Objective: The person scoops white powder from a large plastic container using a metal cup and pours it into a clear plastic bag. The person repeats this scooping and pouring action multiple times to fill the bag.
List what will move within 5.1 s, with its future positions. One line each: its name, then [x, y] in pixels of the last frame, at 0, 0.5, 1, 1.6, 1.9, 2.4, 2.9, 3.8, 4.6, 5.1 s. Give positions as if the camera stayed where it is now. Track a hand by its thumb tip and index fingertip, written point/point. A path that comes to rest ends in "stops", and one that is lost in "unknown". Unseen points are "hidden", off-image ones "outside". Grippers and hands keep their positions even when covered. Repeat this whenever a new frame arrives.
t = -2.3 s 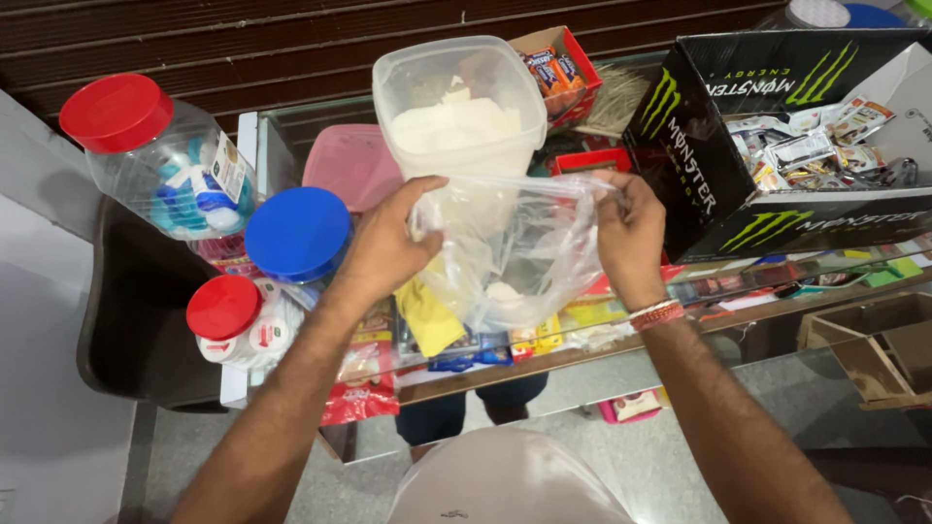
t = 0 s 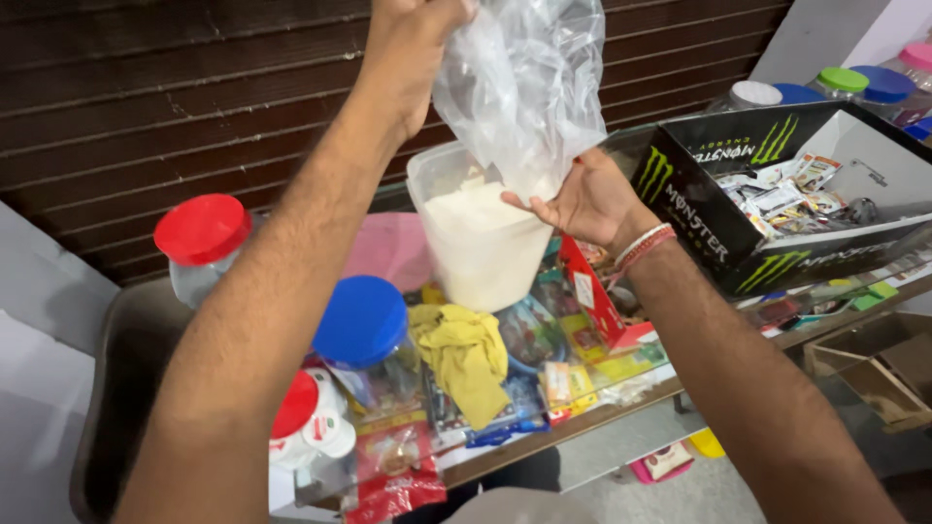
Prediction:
clear plastic bag: [521, 87] [497, 108] [493, 119] [508, 127] [509, 124] [504, 121] [487, 135] [481, 132] [475, 126] [469, 121]
left hand: [469, 5]/outside [407, 127]/[416, 118] [417, 148]/[409, 131] [440, 165]/[448, 147] [465, 187]/[460, 149] [454, 155]/[459, 146] [457, 140]/[447, 115] [412, 124]/[411, 129] [399, 125]/[396, 125] [430, 130]/[425, 123]
right hand: [567, 133]/[520, 145] [597, 83]/[588, 83] [580, 76]/[580, 75] [582, 57]/[585, 50] [579, 49]/[582, 43] [547, 59]/[549, 12] [525, 86]/[542, 23] [561, 105]/[560, 112] [526, 145]/[556, 107] [530, 133]/[539, 101]

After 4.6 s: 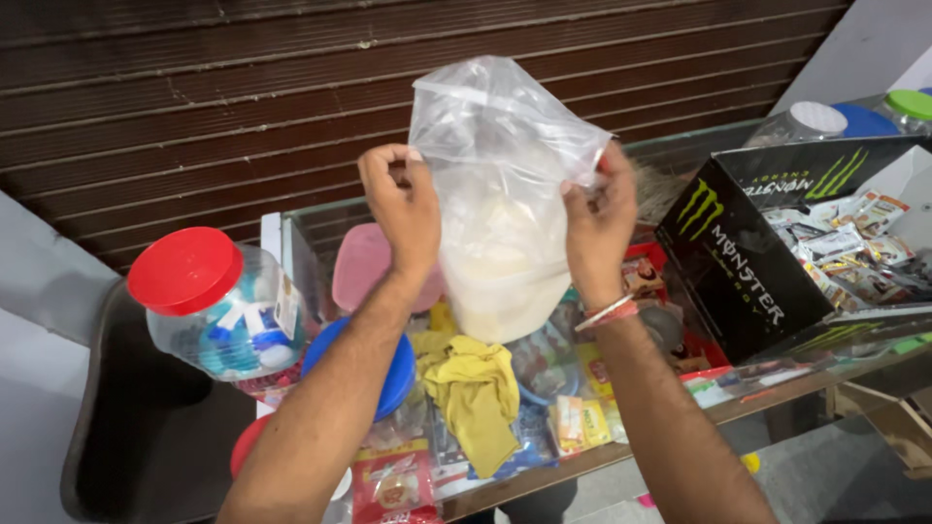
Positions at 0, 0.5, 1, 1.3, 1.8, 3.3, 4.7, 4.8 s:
clear plastic bag: [502, 163] [495, 155] [503, 156] [497, 159] [468, 156] [501, 162] [496, 169] [508, 165]
left hand: [414, 159]/[411, 158] [449, 163]/[444, 154] [459, 158]/[451, 151] [443, 151]/[437, 149] [408, 141]/[412, 136] [443, 146]/[440, 151] [446, 152]/[432, 157] [454, 155]/[433, 157]
right hand: [560, 186]/[599, 144] [565, 172]/[579, 137] [568, 172]/[570, 163] [565, 175]/[565, 167] [541, 188]/[539, 169] [579, 162]/[573, 173] [557, 166]/[564, 159] [565, 157]/[579, 152]

